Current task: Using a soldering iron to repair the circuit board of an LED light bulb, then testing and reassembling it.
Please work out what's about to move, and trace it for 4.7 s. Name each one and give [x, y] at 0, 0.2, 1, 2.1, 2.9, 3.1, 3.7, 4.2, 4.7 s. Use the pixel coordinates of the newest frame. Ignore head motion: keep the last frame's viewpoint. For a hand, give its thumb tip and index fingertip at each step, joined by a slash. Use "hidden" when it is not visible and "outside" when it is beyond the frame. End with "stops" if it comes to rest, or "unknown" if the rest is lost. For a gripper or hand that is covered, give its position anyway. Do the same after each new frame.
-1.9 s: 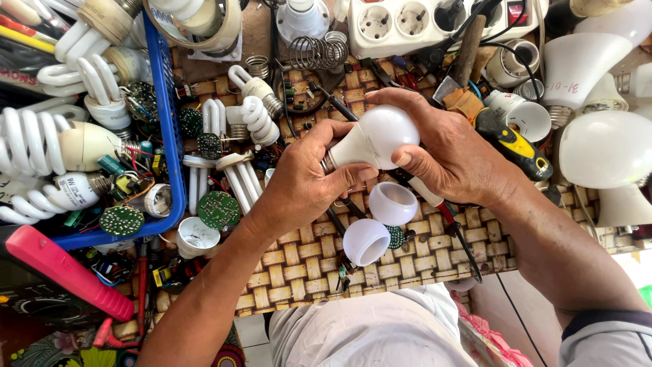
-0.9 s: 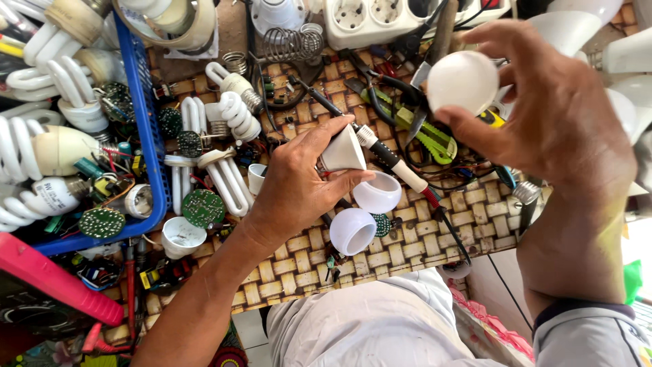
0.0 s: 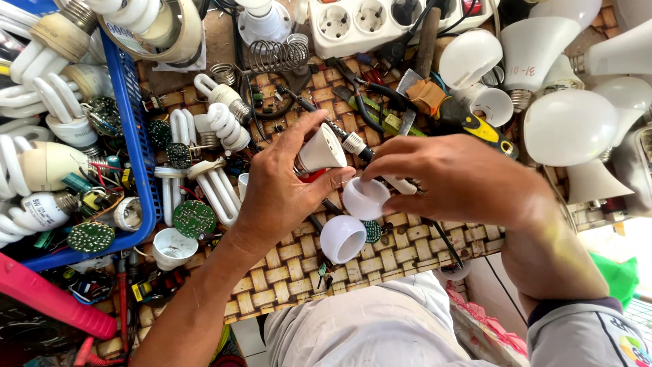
white LED bulb body: [320, 151] [318, 149] [330, 157] [321, 162] [311, 175] [315, 177] [321, 183] [319, 184] [325, 182]
lilac-white plastic bulb dome: [365, 198] [359, 193] [379, 131] [359, 150] [343, 172] [344, 175] [351, 183] stops
left hand: [352, 174]/[324, 114] [349, 171]/[323, 115] [355, 191]/[340, 130] [351, 187]/[338, 128] [324, 174]/[316, 162] [314, 171]/[313, 165] [316, 175]/[315, 163] [327, 161]/[319, 155] [317, 163]/[319, 156]
right hand: [381, 212]/[357, 182] [373, 215]/[370, 201] [364, 162]/[366, 95] [362, 178]/[341, 131] [329, 213]/[321, 132] [330, 217]/[320, 136] [335, 224]/[325, 144] [340, 226]/[319, 146] [342, 225]/[323, 138]

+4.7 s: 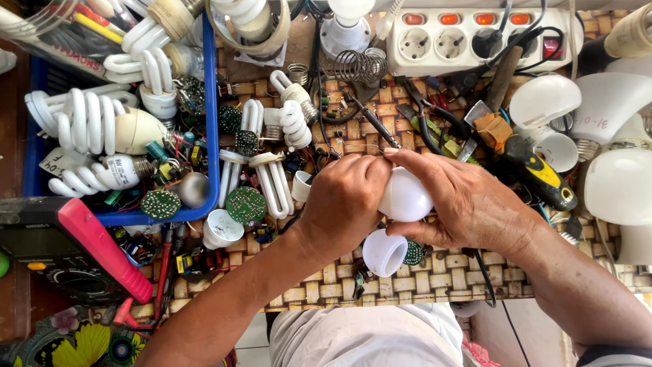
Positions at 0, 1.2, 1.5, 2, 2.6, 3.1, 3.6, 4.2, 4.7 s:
white LED bulb body: [385, 194] [450, 114] outside [580, 72] [579, 59] [580, 61] outside outside outside
lilac-white plastic bulb dome: [409, 195] [623, 102] outside outside outside outside outside outside outside
left hand: [378, 174]/[384, 167] [418, 184]/[403, 124] [408, 171]/[406, 137] [408, 167]/[406, 140] [410, 169]/[408, 143] [410, 172]/[410, 145] [428, 180]/[430, 151] [625, 185]/[640, 144] outside
right hand: [395, 239]/[395, 152] [512, 146]/[551, 69] outside [644, 70]/outside [589, 79]/outside [580, 81]/outside outside outside outside

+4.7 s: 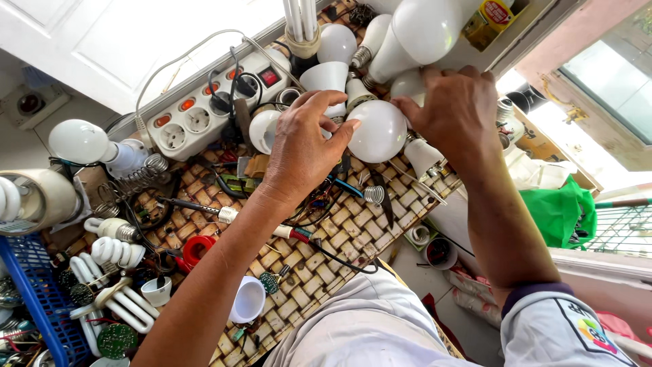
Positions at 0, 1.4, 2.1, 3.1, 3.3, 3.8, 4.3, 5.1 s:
white LED bulb body: hidden [165, 274] [170, 270] [170, 278] [183, 275] [174, 267] [179, 267] [173, 262]
white plastic bulb dome: [409, 88] [129, 253] [120, 257] [113, 261] [125, 254] [129, 252] [116, 250] [120, 250]
yellow and black utility knife: hidden [282, 158] [220, 228] [216, 240] [220, 237] [214, 240] [208, 243] [210, 244]
left hand: [357, 123]/[346, 100] [102, 257]/[164, 229] [101, 254]/[164, 234] [125, 259]/[140, 232] [152, 254]/[156, 216] [169, 251]/[151, 227] [133, 254]/[147, 222] [169, 247]/[156, 222]
right hand: [393, 101]/[431, 86] [267, 183]/[257, 162] [177, 251]/[171, 244] [202, 244]/[181, 238] [204, 243]/[188, 234] [212, 234]/[189, 226] [192, 251]/[179, 240] [206, 247]/[185, 237]

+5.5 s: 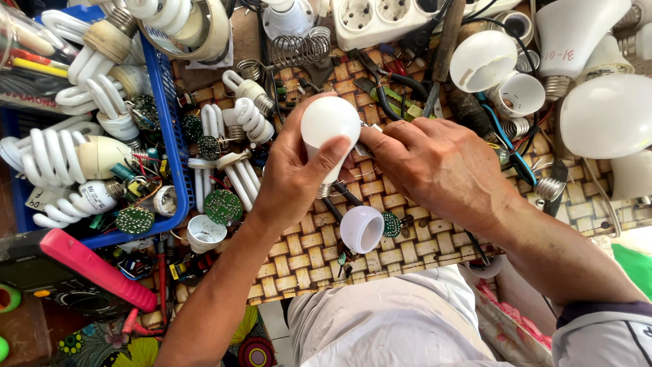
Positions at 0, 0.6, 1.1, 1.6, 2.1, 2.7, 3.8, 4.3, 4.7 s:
white LED bulb body: [326, 171] [312, 156] [338, 142] [336, 144] [339, 141] [366, 151] outside outside outside
white plastic bulb dome: [330, 123] [323, 119] [392, 100] [398, 128] [405, 147] stops
yellow and black utility knife: [365, 150] [424, 107] hidden hidden hidden [497, 149] stops
left hand: [344, 141]/[335, 100] [356, 146]/[308, 88] [376, 171]/[327, 98] [374, 169]/[320, 115] [372, 163]/[336, 120] [380, 193]/[334, 98] [373, 167]/[364, 122] [373, 164]/[370, 131] [370, 161]/[371, 134]
right hand: [379, 149]/[363, 129] [415, 129]/[431, 77] [387, 141]/[392, 70] [393, 155]/[393, 95] [387, 172]/[393, 95] [381, 177]/[370, 115] [536, 3]/outside [524, 16]/outside [521, 15]/outside

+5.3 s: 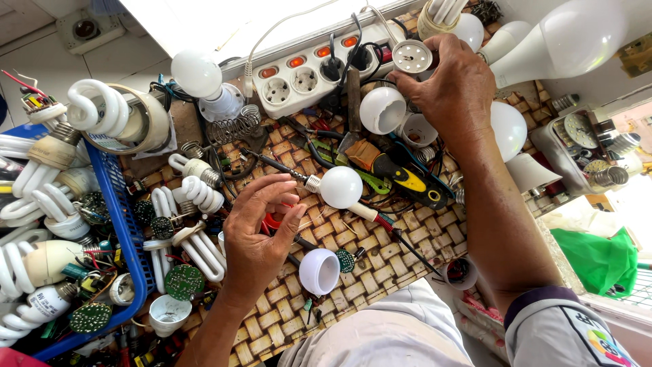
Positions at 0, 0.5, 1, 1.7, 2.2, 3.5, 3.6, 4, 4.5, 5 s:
white LED bulb body: [412, 58] [411, 59] [411, 60] [412, 61] [397, 67] [326, 210] [326, 210] [326, 210] [331, 186] [442, 112]
left hand: [300, 208]/[295, 187] [300, 207]/[295, 186] [300, 208]/[296, 187] [303, 209]/[297, 186] [299, 206]/[292, 184] [308, 212]/[294, 189] [309, 211]/[295, 190] [311, 213]/[295, 190] [320, 204]/[304, 180] [398, 182]/[398, 155]
right hand: [394, 74]/[427, 46] [394, 75]/[426, 49] [395, 78]/[425, 49] [397, 78]/[424, 45] [381, 85]/[409, 38] [317, 225]/[309, 179] [316, 225]/[308, 179] [312, 233]/[307, 180] [335, 212]/[334, 152] [447, 127]/[485, 78]

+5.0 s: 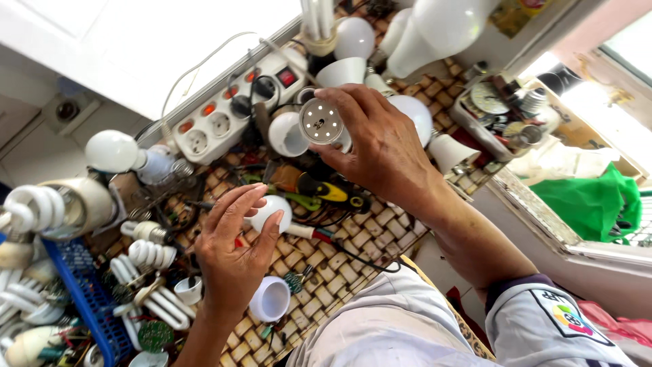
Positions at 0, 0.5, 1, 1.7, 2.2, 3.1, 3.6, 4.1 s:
white LED bulb body: [323, 122] [373, 80] [382, 70] [382, 70] [382, 70] [382, 70] hidden hidden
left hand: [277, 212]/[264, 190] [322, 163]/[312, 134] [316, 160]/[304, 132] [323, 176]/[315, 152] [286, 210]/[272, 185] outside/[216, 364] [233, 361]/[223, 352] [229, 360]/[222, 350]
right hand: [310, 146]/[318, 94] [360, 98]/[388, 49] [401, 73]/[426, 42] [336, 141]/[362, 100] [316, 190]/[321, 173] [303, 256]/[305, 252] [317, 253]/[324, 251] [334, 248]/[345, 249]

